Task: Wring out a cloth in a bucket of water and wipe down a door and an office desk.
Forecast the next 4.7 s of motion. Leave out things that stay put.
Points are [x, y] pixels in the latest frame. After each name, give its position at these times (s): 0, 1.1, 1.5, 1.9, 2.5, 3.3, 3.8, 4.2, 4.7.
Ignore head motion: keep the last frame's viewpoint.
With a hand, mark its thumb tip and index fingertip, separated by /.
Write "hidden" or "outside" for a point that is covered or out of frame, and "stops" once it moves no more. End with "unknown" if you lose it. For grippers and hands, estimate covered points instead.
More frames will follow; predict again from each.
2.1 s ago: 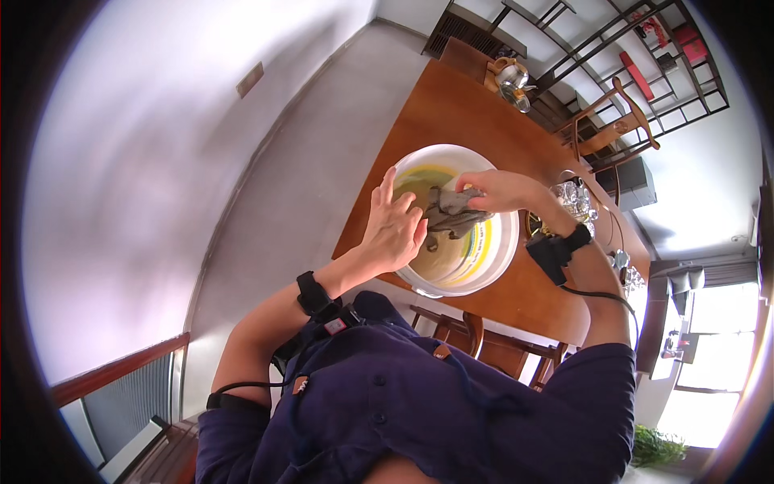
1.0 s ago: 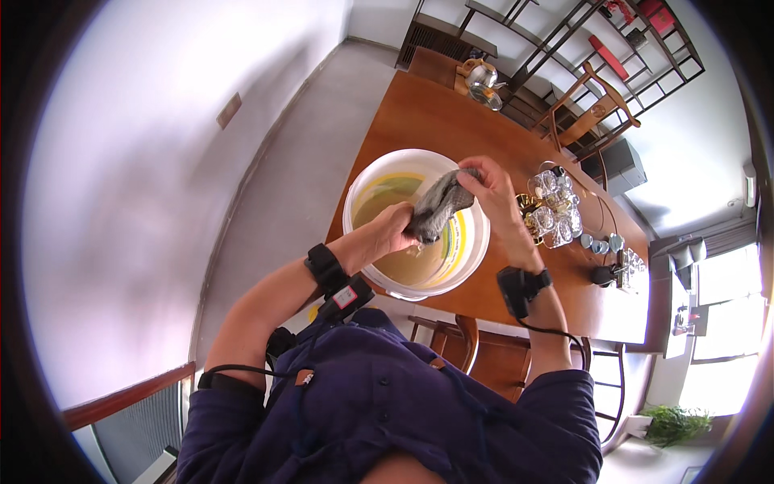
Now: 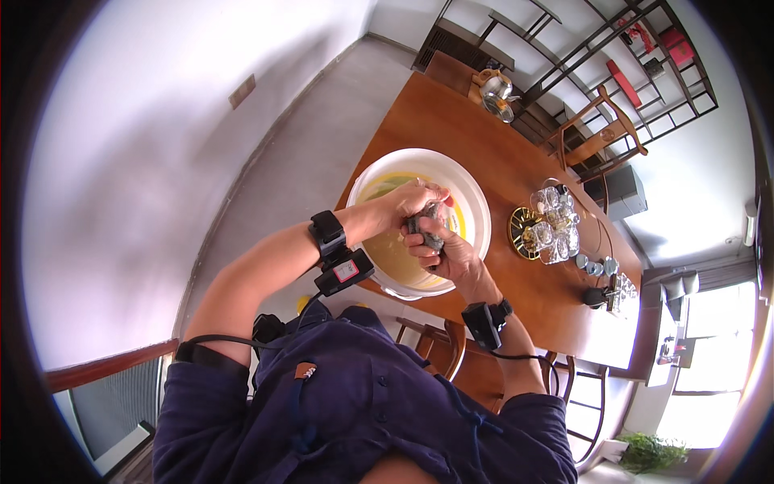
gray cleaning cloth: [429, 221] [435, 242] [432, 207] [425, 205] [426, 194] [431, 184] [480, 210] [542, 263] [496, 288]
left hand: [445, 188]/[447, 203] [418, 235]/[433, 225] [421, 210]/[422, 203] [429, 233]/[418, 228] [430, 179]/[440, 165] [442, 123]/[467, 145] [499, 168]/[513, 172] [549, 233]/[562, 228] [469, 253]/[483, 249]
right hand: [426, 213]/[405, 227] [413, 231]/[413, 240] [430, 212]/[441, 197] [432, 206]/[438, 193] [439, 193]/[427, 204] [480, 186]/[484, 179] [534, 223]/[538, 201] [626, 268]/[618, 253] [515, 310]/[529, 301]

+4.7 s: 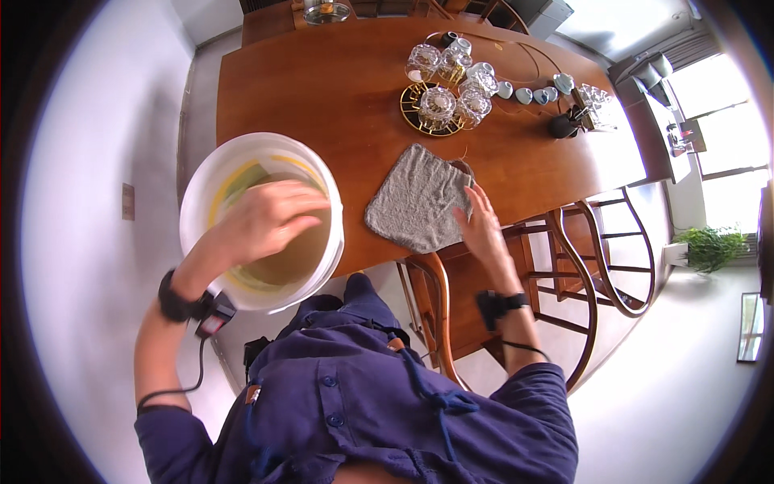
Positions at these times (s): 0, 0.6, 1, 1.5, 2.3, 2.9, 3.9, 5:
gray cleaning cloth: [420, 200] [505, 181] [371, 154] [307, 114] [379, 249] [362, 258] [340, 225] [251, 79]
white plastic bucket with yellow-green label: [262, 223] [256, 246] [260, 248] [266, 246] [274, 216] [274, 209] [294, 121] [293, 118]
left hand: [311, 222]/[325, 204] [177, 225]/[190, 230] [181, 226]/[187, 233] [185, 225]/[189, 235] [205, 217]/[213, 218] [224, 223]/[233, 229] [247, 83]/[254, 106] [225, 46]/[228, 54]
right hand: [458, 210]/[469, 188] [483, 170]/[505, 168] [342, 167]/[362, 132] [292, 131]/[285, 118] [345, 267]/[343, 252] [338, 260]/[346, 240] [312, 205]/[340, 194] [235, 89]/[251, 75]

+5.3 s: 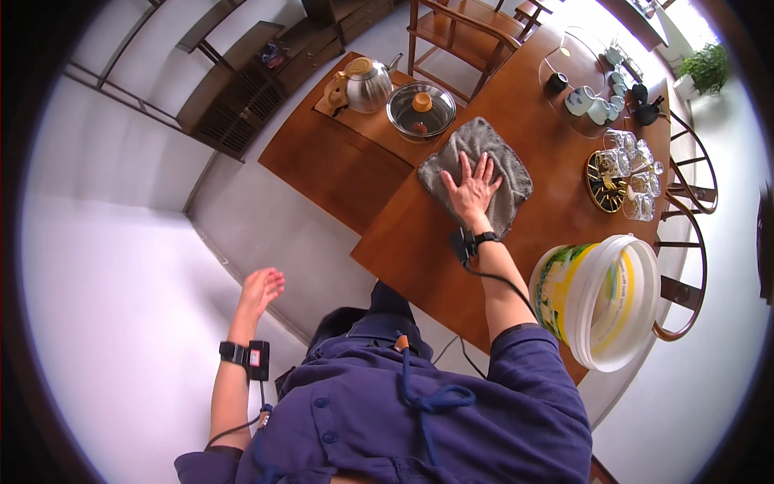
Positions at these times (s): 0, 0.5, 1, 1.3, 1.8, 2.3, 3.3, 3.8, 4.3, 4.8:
gray cleaning cloth: [476, 177] [413, 241] [424, 248] [433, 260] [516, 334] [560, 371] [521, 334] [515, 338] [437, 267] [432, 257]
left hand: [271, 267]/[277, 269] [309, 211]/[313, 216] [384, 270]/[412, 242] [400, 291]/[436, 265] [486, 338]/[516, 348] [535, 373]/[552, 388] [488, 349]/[520, 339] [487, 345]/[516, 339] [400, 283]/[437, 261] [384, 282]/[434, 266]
right hand: [445, 175]/[465, 155] [365, 258]/[379, 228] [403, 319]/[414, 310] [389, 408]/[392, 405] [385, 430]/[386, 425] [417, 451]/[415, 446] [495, 464]/[492, 460] [496, 459]/[494, 455] [519, 408]/[519, 401] [436, 289]/[440, 266]

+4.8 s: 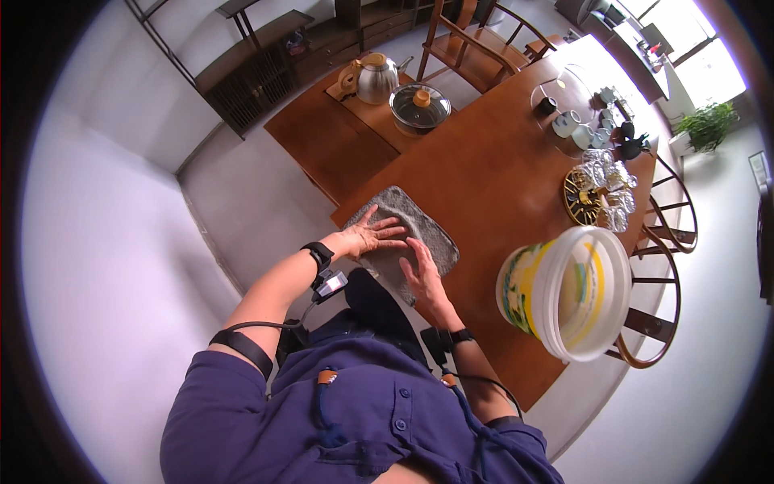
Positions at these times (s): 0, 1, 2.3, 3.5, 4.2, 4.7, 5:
gray cleaning cloth: [405, 238] [400, 256] [465, 464] outside outside outside outside
left hand: [355, 257]/[406, 246] [334, 199]/[348, 188] [418, 379]/[456, 359] [583, 477]/[591, 474] outside outside outside
right hand: [404, 263]/[411, 242] [381, 256]/[385, 247] [461, 476]/[468, 470] outside outside outside outside

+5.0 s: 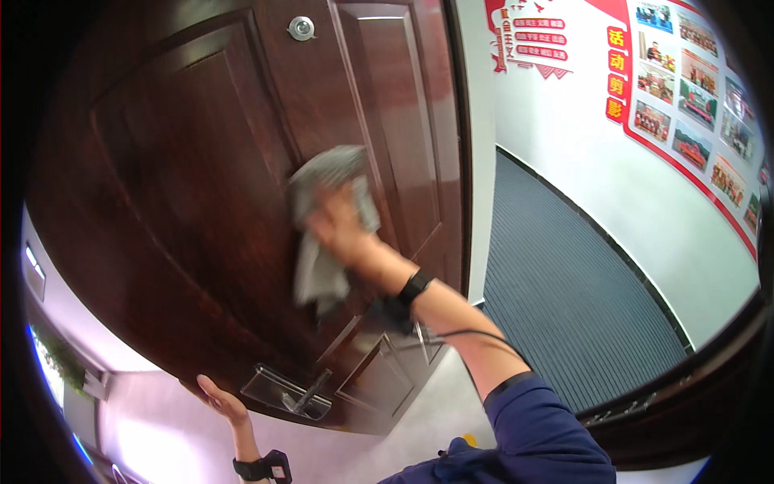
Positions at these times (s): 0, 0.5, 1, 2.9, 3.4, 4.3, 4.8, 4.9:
gray cleaning cloth: [329, 218] [361, 147] [186, 76] [437, 249] [396, 59] [404, 233] [316, 166] [342, 252]
dark red-brown door: [272, 212] [241, 237] [246, 229] [298, 234] [297, 228] [281, 232] [299, 240] [303, 242]
left hand: [190, 382]/[172, 372] [198, 378]/[181, 369] [193, 390]/[175, 380] [166, 392]/[168, 386] [173, 388]/[177, 383] [156, 404]/[160, 392] unknown
right hand: [299, 233]/[300, 203] [366, 121]/[390, 99] [155, 112]/[148, 76] [436, 231]/[449, 228] [366, 10]/outside [402, 250]/[386, 242] [309, 197]/[299, 178] [337, 270]/[315, 247]

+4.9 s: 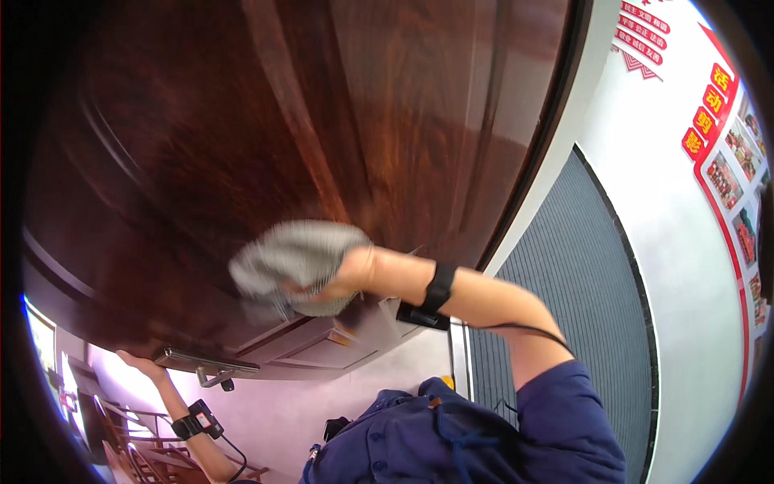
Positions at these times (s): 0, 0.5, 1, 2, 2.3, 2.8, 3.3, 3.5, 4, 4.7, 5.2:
gray cleaning cloth: [296, 266] [486, 186] [467, 207] [535, 111] [522, 93] [521, 145] outside [533, 42] [546, 35] [496, 235] [457, 275]
dark red-brown door: [302, 181] [301, 179] [301, 176] [323, 169] [325, 167] [310, 142] [320, 129] [327, 138] [327, 169] [319, 202] [302, 211]
left hand: [115, 352]/[120, 333] [112, 358]/[121, 340] [117, 354]/[125, 334] [130, 335]/[134, 322] [130, 334]/[134, 321] [144, 350]/[146, 333] [150, 340]/[152, 324] [153, 337]/[155, 321] [146, 340]/[149, 323] [129, 351]/[133, 333] [118, 358]/[123, 340]
right hand: [285, 290]/[257, 255] [467, 188]/[500, 167] [480, 183]/[490, 178] [537, 106]/[545, 96] [511, 88]/[516, 71] [546, 128]/[545, 123] outside [521, 15]/outside outside [503, 224]/[503, 212] [444, 269]/[458, 262]

